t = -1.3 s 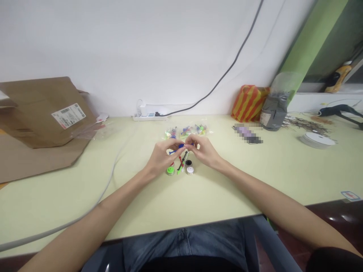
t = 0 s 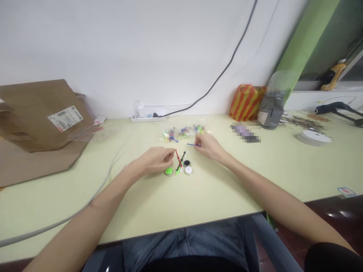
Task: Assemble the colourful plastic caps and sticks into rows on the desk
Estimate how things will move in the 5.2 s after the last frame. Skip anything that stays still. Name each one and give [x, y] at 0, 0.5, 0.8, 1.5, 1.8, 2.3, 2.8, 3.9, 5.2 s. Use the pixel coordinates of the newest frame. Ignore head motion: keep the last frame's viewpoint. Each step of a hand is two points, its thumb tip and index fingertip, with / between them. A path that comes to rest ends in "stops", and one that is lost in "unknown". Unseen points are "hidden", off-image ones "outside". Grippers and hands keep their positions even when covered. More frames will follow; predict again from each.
red plastic cap: hidden [170, 154] [170, 154] [172, 143] [176, 146] [177, 146] [178, 144] [189, 134] hidden
red plastic stick: [179, 158] [179, 158] [179, 158] [181, 147] [181, 144] [173, 143] [174, 143] [188, 132] hidden
left hand: [169, 161]/[168, 163] [174, 156]/[168, 159] [173, 156]/[167, 158] [176, 147]/[175, 143] [182, 149]/[184, 145] [184, 150]/[183, 153] [186, 151]/[188, 144] [176, 149]/[182, 143] [173, 169]/[168, 166]
right hand: [198, 147]/[198, 148] [196, 145]/[192, 147] [180, 155]/[178, 157] [183, 141]/[183, 146] [181, 139]/[183, 143] [179, 145]/[181, 144] [179, 146]/[184, 145] [190, 136]/[190, 136] [187, 153]/[185, 156]

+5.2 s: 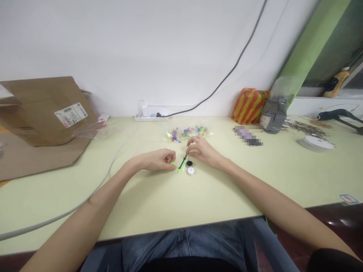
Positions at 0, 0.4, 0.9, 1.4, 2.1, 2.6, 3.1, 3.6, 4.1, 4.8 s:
green plastic cap: [173, 164] [173, 160] [175, 151] [171, 143] [179, 147] [182, 147] [181, 149] [178, 146] [198, 131] [198, 149]
green plastic stick: [180, 170] [180, 170] [180, 170] [179, 165] [176, 149] [179, 149] [178, 150] [175, 147] [196, 131] hidden
black plastic stick: [183, 162] [183, 162] [183, 162] [183, 162] [183, 162] [183, 162] [183, 162] [183, 162] [183, 162] [187, 152]
left hand: [175, 168]/[171, 166] [177, 162]/[170, 161] [178, 153]/[179, 147] [172, 145]/[174, 143] [187, 152]/[186, 149] [188, 153]/[185, 147] [188, 153]/[188, 149] [182, 148]/[183, 147] [182, 153]/[189, 142] [181, 156]/[185, 158]
right hand: [189, 153]/[187, 156] [182, 161]/[184, 161] [184, 162]/[184, 164] [183, 159]/[183, 161] [183, 146]/[185, 148] [189, 149]/[186, 143] [187, 150]/[186, 143] [188, 146]/[184, 145] [199, 134]/[200, 133] [187, 157]/[188, 156]

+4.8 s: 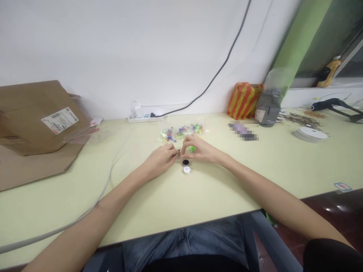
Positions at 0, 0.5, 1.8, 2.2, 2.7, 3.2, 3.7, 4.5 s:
black plastic cap: [185, 162] [186, 162] [166, 139] [176, 147] [177, 147] [175, 146] [175, 146] [209, 135]
black plastic stick: [179, 152] [174, 164] [177, 147] [179, 144] [173, 146] [171, 146] [174, 144] [208, 133]
left hand: [177, 156]/[181, 158] [175, 153]/[183, 150] [175, 143]/[174, 140] [182, 151]/[183, 148] [183, 151]/[185, 147] [181, 147]/[182, 146] [179, 150]/[182, 137] [176, 157]/[173, 161]
right hand: [183, 157]/[184, 156] [185, 161]/[185, 163] [182, 142]/[181, 144] [179, 141]/[181, 141] [180, 143]/[183, 142] [181, 142]/[183, 144] [180, 146]/[176, 146] [208, 138]/[209, 139]

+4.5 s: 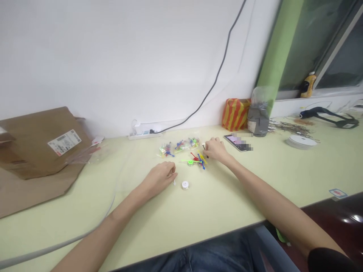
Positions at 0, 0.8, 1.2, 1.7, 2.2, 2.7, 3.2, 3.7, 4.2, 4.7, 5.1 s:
white plastic cap: [185, 184] [185, 184] [185, 184] [185, 184] [184, 182] [173, 166] [177, 164] [175, 165] [173, 166] [174, 165] [173, 168]
white plastic stick: [175, 180] [172, 179] [173, 163] [184, 157] [192, 146] [177, 169] [175, 168] [174, 164] [171, 166] [173, 165] [173, 168]
left hand: [175, 172]/[173, 176] [171, 172]/[166, 177] [173, 162]/[171, 168] [177, 163]/[176, 165] [188, 186]/[189, 185] [181, 169]/[178, 169] [181, 174]/[183, 164] [177, 166]/[181, 165] [175, 167]/[178, 167] [176, 168]/[177, 167] [175, 170]/[177, 170]
right hand: [206, 151]/[207, 152] [204, 148]/[201, 149] [177, 173]/[183, 174] [172, 165]/[173, 169] [188, 143]/[187, 148] [176, 167]/[177, 169] [178, 162]/[182, 162] [181, 162]/[179, 165] [180, 163]/[178, 165] [179, 166]/[177, 167] [215, 136]/[209, 132]

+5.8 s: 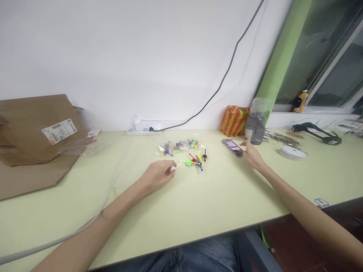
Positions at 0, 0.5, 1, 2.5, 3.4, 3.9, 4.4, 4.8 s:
white plastic cap: [173, 168] [170, 173] [173, 178] [185, 157] [186, 156] [181, 160] [178, 163] [182, 160]
white plastic stick: [175, 168] [174, 170] [168, 180] [183, 160] [185, 157] [179, 161] [176, 164] [179, 162]
clear plastic bag: [130, 165] [130, 165] [133, 164] [169, 157] [175, 160] [177, 163] [175, 167] [176, 168]
left hand: [173, 170]/[176, 170] [171, 169]/[169, 174] [153, 162]/[145, 165] [160, 163]/[170, 145] [173, 163]/[173, 155] [175, 162]/[179, 158] [173, 159]/[180, 155] [170, 156]/[179, 155]
right hand: [245, 153]/[241, 146] [185, 166]/[176, 165] [174, 179]/[172, 180] [190, 153]/[182, 156] [193, 151]/[184, 152] [184, 157]/[184, 159] [183, 159]/[182, 164] [191, 154]/[184, 159]

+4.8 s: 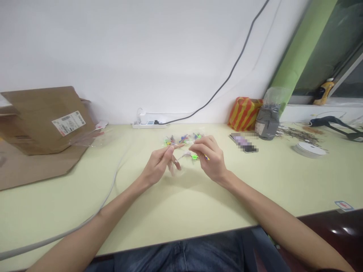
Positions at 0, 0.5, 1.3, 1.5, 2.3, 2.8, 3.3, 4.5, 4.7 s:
green plastic cap: [195, 157] [195, 157] [195, 157] [195, 157] [195, 157] [195, 157] [195, 157] [201, 138] [209, 135]
green plastic stick: hidden hidden hidden hidden hidden hidden [197, 157] [203, 138] [212, 134]
white plastic cap: [187, 153] [187, 152] [187, 150] [186, 152] [186, 159] [185, 170] [170, 147] [177, 176] [177, 178]
white plastic stick: [184, 156] [184, 155] [185, 153] [183, 154] [183, 160] [185, 168] [169, 147] hidden hidden
clear plastic bag: [180, 162] [177, 170] [184, 159] [185, 160] [190, 161] [191, 163] [172, 137] [184, 165] [183, 168]
left hand: [174, 149]/[184, 148] [179, 150]/[188, 161] [186, 170]/[191, 155] [186, 169]/[190, 159] [189, 177]/[193, 161] [188, 179]/[194, 171] [177, 154]/[178, 144] [185, 172]/[187, 161] [186, 176]/[189, 166]
right hand: [196, 148]/[189, 152] [186, 161]/[175, 166] [194, 148]/[192, 151] [194, 148]/[190, 151] [206, 143]/[199, 147] [201, 144]/[197, 147] [196, 155]/[198, 157] [209, 134]/[206, 134] [221, 127]/[218, 128]

